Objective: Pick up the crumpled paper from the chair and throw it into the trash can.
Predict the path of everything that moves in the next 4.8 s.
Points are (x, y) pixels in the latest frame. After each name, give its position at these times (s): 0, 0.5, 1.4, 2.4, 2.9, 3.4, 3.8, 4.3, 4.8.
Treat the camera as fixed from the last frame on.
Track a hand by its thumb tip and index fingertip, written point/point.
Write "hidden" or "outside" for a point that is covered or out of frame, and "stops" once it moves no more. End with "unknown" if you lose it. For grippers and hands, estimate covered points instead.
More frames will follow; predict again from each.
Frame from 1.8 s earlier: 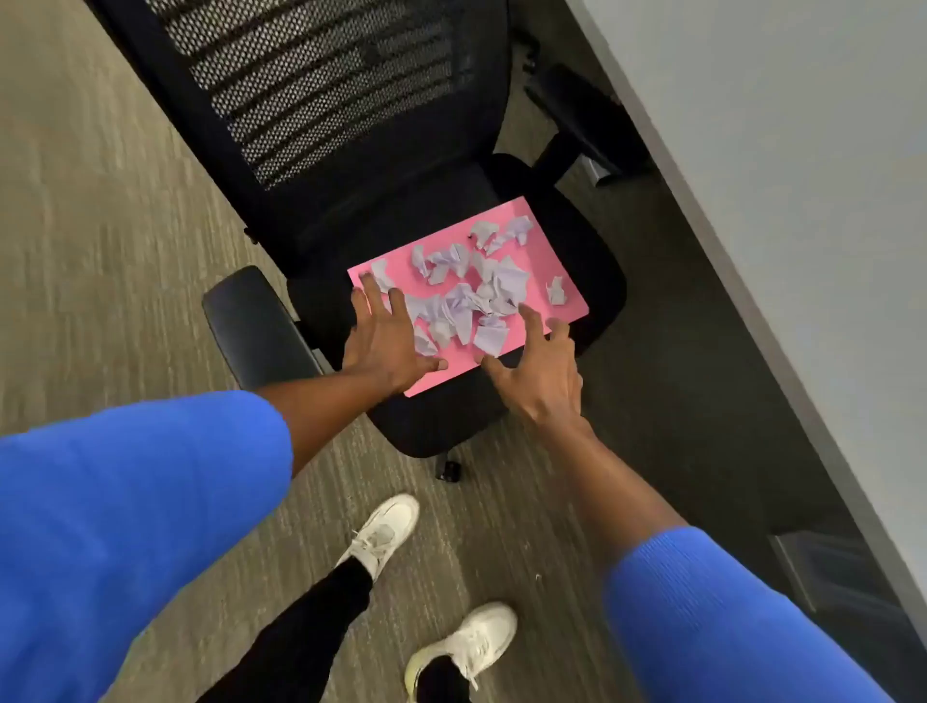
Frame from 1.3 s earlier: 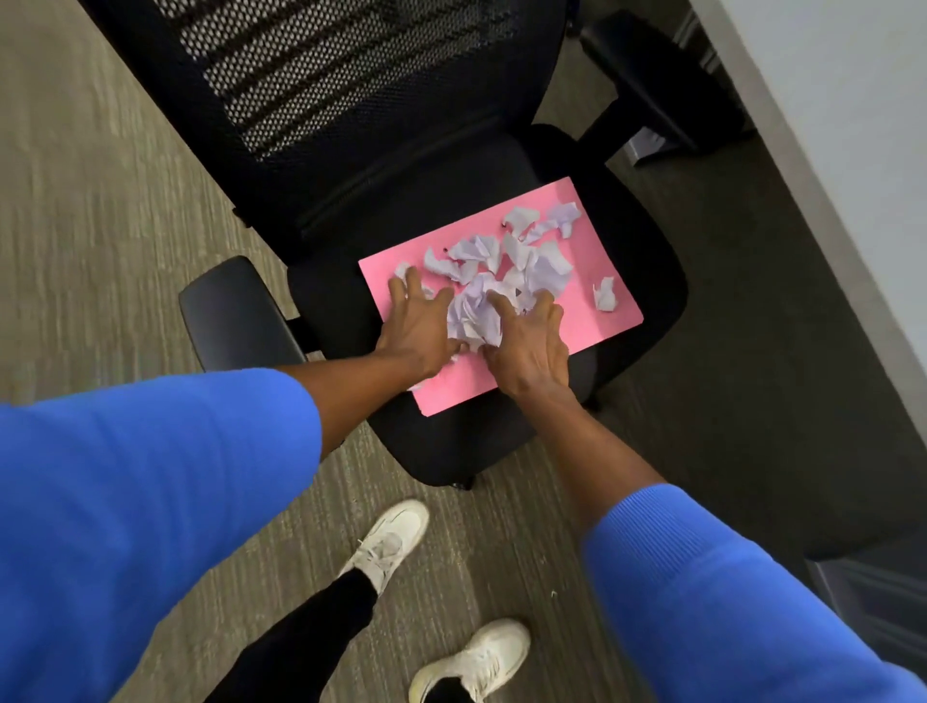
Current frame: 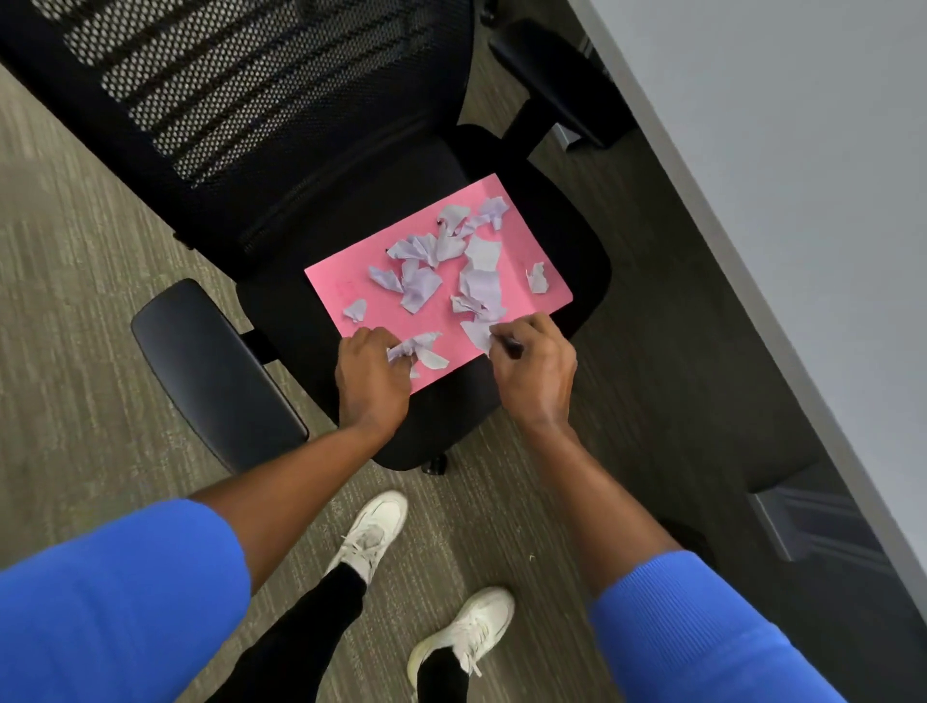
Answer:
bunch of crumpled paper scraps: (414, 352) (552, 454) (675, 572) hidden hidden hidden hidden hidden hidden
bunch of crumpled paper scraps: (482, 336) (608, 485) (688, 602) hidden hidden hidden hidden hidden hidden
bunch of crumpled paper scraps: (411, 270) (411, 270) (411, 270) (411, 270) (411, 270) (422, 260) (410, 267) (409, 275) (453, 336)
bunch of crumpled paper scraps: (481, 281) (481, 281) (481, 281) (481, 281) (481, 281) (481, 282) (479, 274) (476, 288) (528, 370)
left hand: (403, 354)/(395, 356) (537, 455)/(535, 455) (684, 586)/(668, 569) (590, 557)/(594, 564) (479, 351)/(445, 319) (453, 303)/(434, 217) (422, 291)/(431, 257) (401, 284)/(409, 259) (441, 347)/(456, 332)
right hand: (498, 340)/(498, 328) (620, 495)/(621, 488) (697, 603)/(703, 598) (636, 555)/(646, 539) (539, 384)/(594, 340) (462, 321)/(498, 245) (460, 306)/(468, 262) (466, 307)/(471, 290) (514, 387)/(521, 372)

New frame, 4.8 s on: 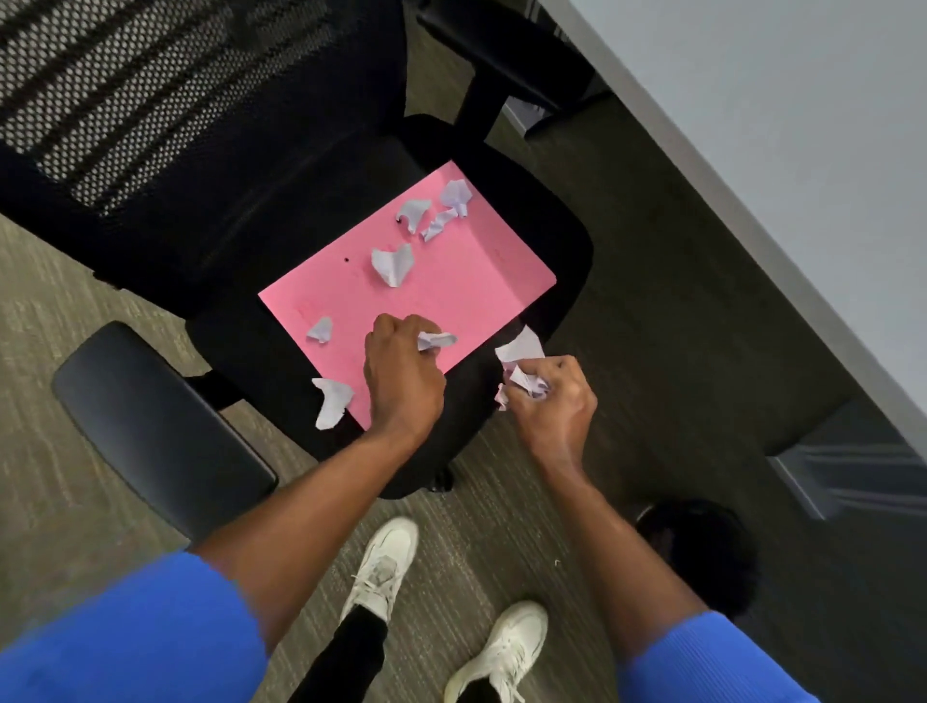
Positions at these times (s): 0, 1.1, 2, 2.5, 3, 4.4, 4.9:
bunch of crumpled paper scraps: (433, 342) (696, 552) (705, 565) hidden hidden hidden hidden
bunch of crumpled paper scraps: (521, 367) (739, 594) (721, 579) hidden hidden hidden hidden
small bunch of white paper scraps: (327, 374) (327, 374) (327, 374) (327, 374) (327, 374) (357, 343) (391, 360)
bunch of crumpled paper scraps: (427, 222) (427, 222) (427, 222) (427, 222) (427, 222) (419, 238) (417, 272)
left hand: (421, 355)/(435, 336) (697, 564)/(696, 558) (721, 582)/(706, 595) (635, 548)/(626, 555) (436, 392)/(399, 369) (351, 364)/(362, 349) (376, 373)/(387, 363)
right hand: (509, 388)/(513, 370) (733, 596)/(741, 598) (727, 582)/(731, 575) (678, 531)/(689, 519) (562, 391)/(585, 367) (376, 287)/(390, 209) (395, 291)/(404, 265)

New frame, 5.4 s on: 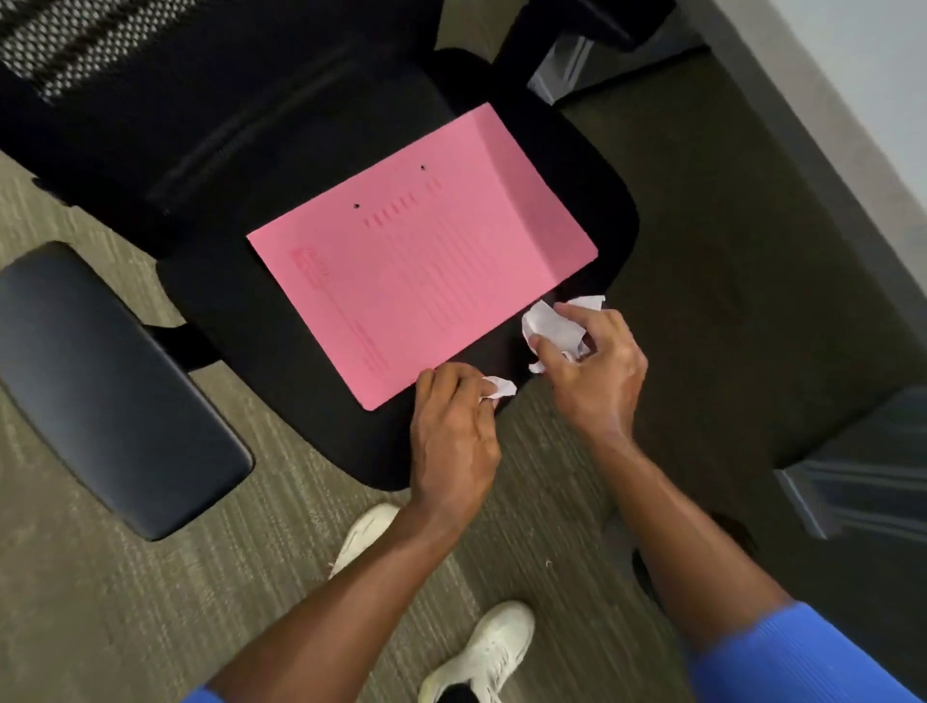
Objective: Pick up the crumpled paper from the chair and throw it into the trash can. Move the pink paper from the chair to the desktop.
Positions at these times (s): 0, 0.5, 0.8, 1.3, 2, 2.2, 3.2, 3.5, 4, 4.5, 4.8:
pink paper folder: (423, 252) (423, 252) (423, 252) (423, 252) (423, 252) (423, 252) (426, 262) (448, 292) (513, 380) (701, 386) outside
small bunch of white paper scraps: (498, 387) (643, 501) (701, 553) (733, 575) hidden hidden hidden hidden hidden hidden hidden
bunch of crumpled paper scraps: (558, 329) (693, 521) (733, 579) (733, 586) hidden hidden hidden hidden hidden hidden hidden
left hand: (478, 401)/(488, 394) (652, 504)/(651, 500) (700, 558)/(694, 560) (736, 594)/(723, 584) (696, 588)/(683, 584) (653, 532)/(637, 536) (389, 247)/(348, 189) (385, 253)/(348, 222) (420, 353)/(393, 337) (565, 365)/(538, 337) (832, 481)/(792, 423)
right hand: (540, 336)/(560, 309) (688, 525)/(710, 512) (736, 585)/(758, 577) (747, 588)/(758, 583) (711, 589)/(720, 582) (684, 556)/(686, 536) (474, 345)/(502, 344) (484, 370)/(513, 358) (602, 497)/(627, 451) (894, 594)/outside outside

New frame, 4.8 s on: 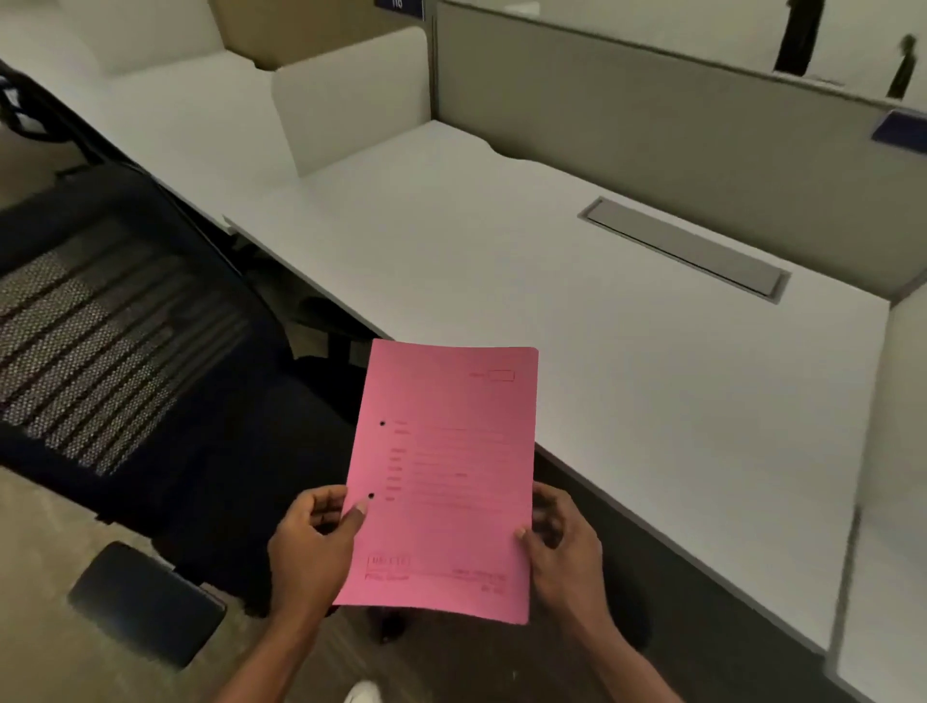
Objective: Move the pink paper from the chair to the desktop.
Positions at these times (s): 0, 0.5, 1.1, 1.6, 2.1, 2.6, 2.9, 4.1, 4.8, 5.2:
pink paper folder: (445, 475) (552, 450) (555, 370) (524, 293) (516, 269) (526, 244) (529, 219) (543, 198) stops
left hand: (363, 502)/(347, 492) (468, 474)/(457, 469) (477, 372)/(469, 371) (456, 283)/(451, 283) (457, 260)/(456, 259) (482, 235)/(479, 233) (490, 213)/(486, 210) (508, 200)/(502, 187) (493, 192)/(488, 190) (469, 239)/(459, 240)
right hand: (517, 523)/(528, 488) (643, 512)/(660, 472) (624, 416)/(641, 382) (576, 331)/(586, 300) (556, 299)/(564, 270) (551, 269)/(563, 251) (550, 242)/(557, 232) (558, 220)/(566, 217) (568, 233)/(578, 226) (555, 278)/(558, 271)

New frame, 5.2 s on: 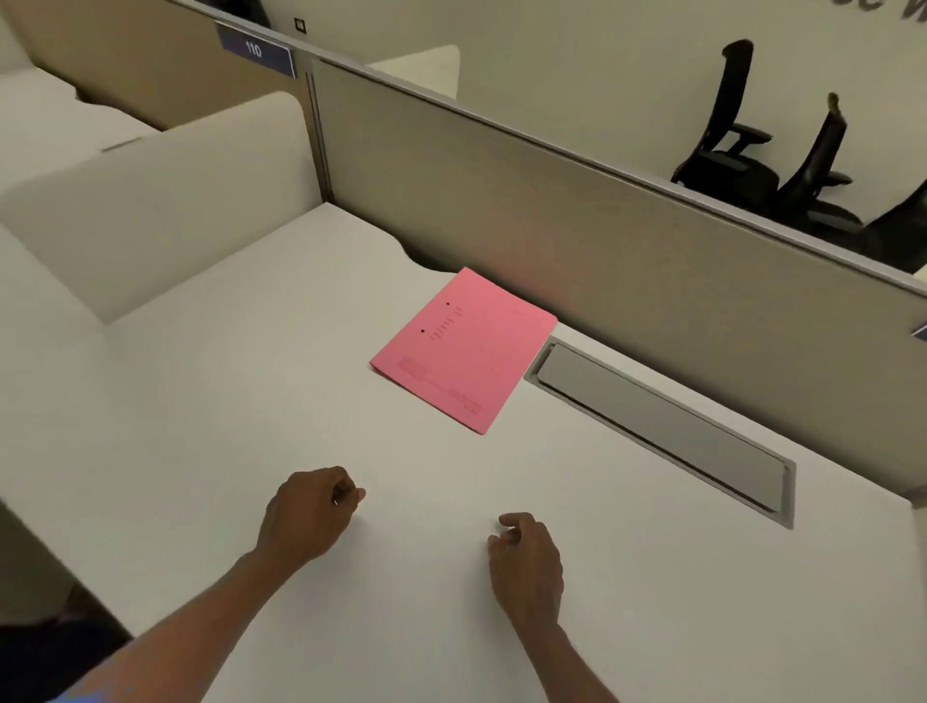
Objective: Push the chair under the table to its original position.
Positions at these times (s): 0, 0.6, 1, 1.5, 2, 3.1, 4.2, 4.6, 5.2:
black mesh office chair: (51, 652) (51, 652) (51, 652) (51, 652) (51, 652) outside hidden hidden hidden
left hand: (359, 493)/(339, 511) outside outside outside outside unknown
right hand: (498, 539)/(502, 520) outside outside outside outside outside unknown

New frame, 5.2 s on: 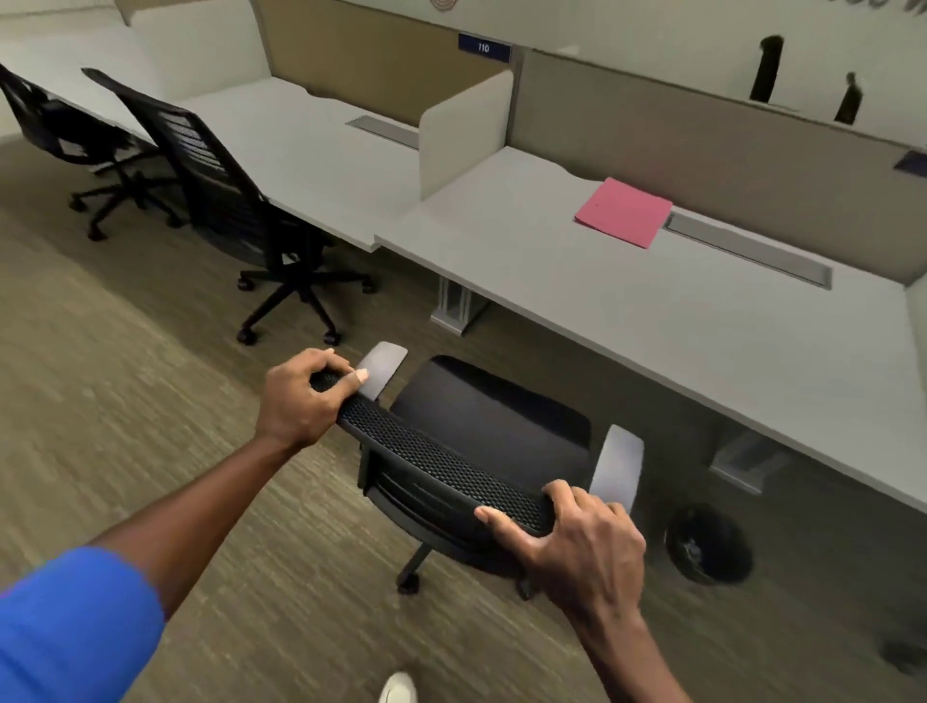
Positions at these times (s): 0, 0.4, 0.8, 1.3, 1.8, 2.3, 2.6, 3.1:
black mesh office chair: (471, 457) (489, 436) (521, 415) (586, 377) (618, 344) (618, 326) stops
left hand: (361, 376)/(351, 378) (394, 349)/(388, 356) (446, 328)/(441, 335) (518, 292)/(511, 297) (550, 265)/(540, 272) (547, 260)/(543, 269) (548, 259)/(545, 271) (573, 261)/(554, 249)
right hand: (488, 510)/(551, 523) (519, 478)/(579, 492) (576, 435)/(624, 439) (642, 377)/(680, 382) (670, 341)/(703, 353) (672, 329)/(706, 342) (673, 327)/(705, 339) (694, 298)/(730, 289)

